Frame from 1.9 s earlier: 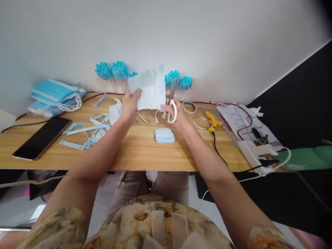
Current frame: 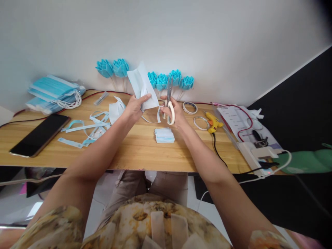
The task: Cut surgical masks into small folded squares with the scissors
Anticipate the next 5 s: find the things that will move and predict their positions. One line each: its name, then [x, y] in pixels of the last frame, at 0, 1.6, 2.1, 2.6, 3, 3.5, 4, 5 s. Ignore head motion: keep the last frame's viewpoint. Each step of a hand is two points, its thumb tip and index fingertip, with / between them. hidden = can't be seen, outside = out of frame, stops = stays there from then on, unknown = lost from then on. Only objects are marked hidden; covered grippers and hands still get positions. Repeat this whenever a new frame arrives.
white pleated mask sheet: [143, 87] [159, 99] [157, 97] [156, 101] [156, 104] [155, 103] [154, 100] [157, 94]
white-handled scissors: [169, 101] [178, 97] [178, 96] [178, 97] [180, 96] [182, 95] [176, 97] [179, 97]
left hand: [151, 94]/[148, 91] [161, 103]/[158, 101] [145, 88]/[142, 98] [148, 90]/[150, 92] [151, 94]/[150, 95] [147, 89]/[145, 95] [144, 85]/[146, 88] [145, 85]/[149, 88]
right hand: [159, 108]/[161, 98] [167, 99]/[169, 94] [167, 100]/[170, 96] [167, 102]/[168, 97] [171, 97]/[171, 93] [171, 96]/[173, 92] [165, 102]/[168, 95] [167, 100]/[171, 95]

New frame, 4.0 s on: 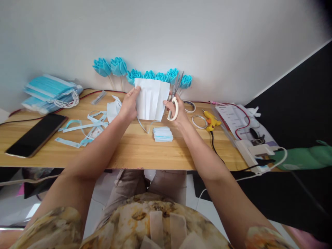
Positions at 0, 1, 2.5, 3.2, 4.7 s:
white pleated mask sheet: [151, 99] [155, 93] [157, 89] [153, 93] [153, 90]
left hand: [141, 84]/[144, 87] [142, 84]/[147, 87] [144, 91]/[143, 94] [148, 95]/[147, 94] [143, 87]/[143, 93]

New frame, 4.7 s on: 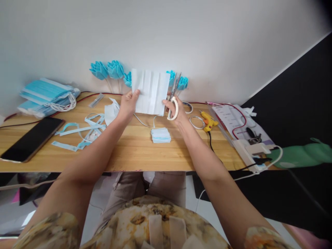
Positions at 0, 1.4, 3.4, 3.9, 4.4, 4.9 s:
white pleated mask sheet: [150, 92] [151, 102] [155, 105] [155, 103] [154, 107] [154, 106]
left hand: [140, 89]/[140, 95] [142, 93]/[141, 98] [145, 94]/[148, 98] [142, 92]/[149, 104] [141, 95]/[143, 101] [142, 95]/[143, 101]

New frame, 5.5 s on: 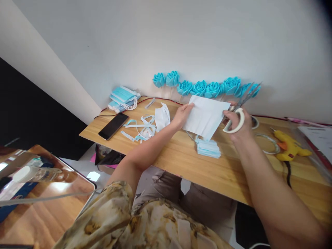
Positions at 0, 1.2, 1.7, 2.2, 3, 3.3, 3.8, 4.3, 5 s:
white pleated mask sheet: [206, 116] [204, 117] [204, 117] [203, 118] [204, 116] [209, 115] [206, 116] [204, 111] [204, 106]
white-handled scissors: [239, 107] [241, 106] [243, 106] [243, 106] [237, 109] [237, 107] [237, 109] [233, 108] [229, 109]
left hand: [195, 103]/[195, 108] [202, 106]/[197, 108] [200, 105]/[196, 107] [198, 101]/[195, 105] unknown
right hand: [223, 113]/[230, 108] [222, 109]/[228, 103] [224, 108]/[230, 103] [224, 109]/[229, 103] [218, 113]/[224, 106] [220, 113]/[227, 106] [219, 114]/[227, 107] [217, 114]/[223, 107] [215, 113]/[217, 105]

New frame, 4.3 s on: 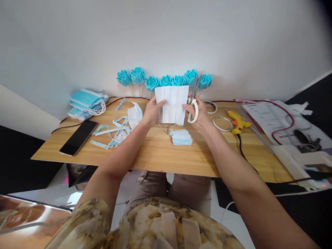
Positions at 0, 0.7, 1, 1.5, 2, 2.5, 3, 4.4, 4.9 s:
white pleated mask sheet: [172, 104] [170, 99] [167, 97] [166, 94] [161, 92] [162, 93] [167, 96] [173, 107] [172, 109]
white-handled scissors: [194, 98] [191, 99] [189, 100] [193, 98] [187, 101] [188, 101] [191, 99] [197, 96] [198, 97]
left hand: [166, 100]/[164, 97] [174, 105]/[173, 102] [170, 101]/[169, 99] [161, 94]/[158, 95] [154, 89]/[153, 93] [153, 89]/[153, 93] [158, 92]/[158, 97] [165, 96]/[163, 103] [162, 94]/[161, 100]
right hand: [182, 105]/[186, 97] [180, 105]/[181, 97] [178, 107]/[181, 98] [181, 105]/[184, 95] [176, 108]/[178, 99] [177, 108]/[179, 99] [178, 106]/[182, 98] [185, 103]/[188, 96] [185, 101]/[187, 95]

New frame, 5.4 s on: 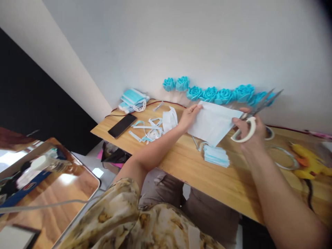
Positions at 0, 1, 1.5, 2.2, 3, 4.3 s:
white-handled scissors: [251, 115] [242, 118] [245, 117] [243, 118] [246, 120] [243, 118]
right hand: [232, 121]/[240, 114] [223, 124]/[235, 122] [225, 124]/[234, 121] [226, 124]/[236, 123] [226, 124]/[235, 118] [226, 123]/[231, 115]

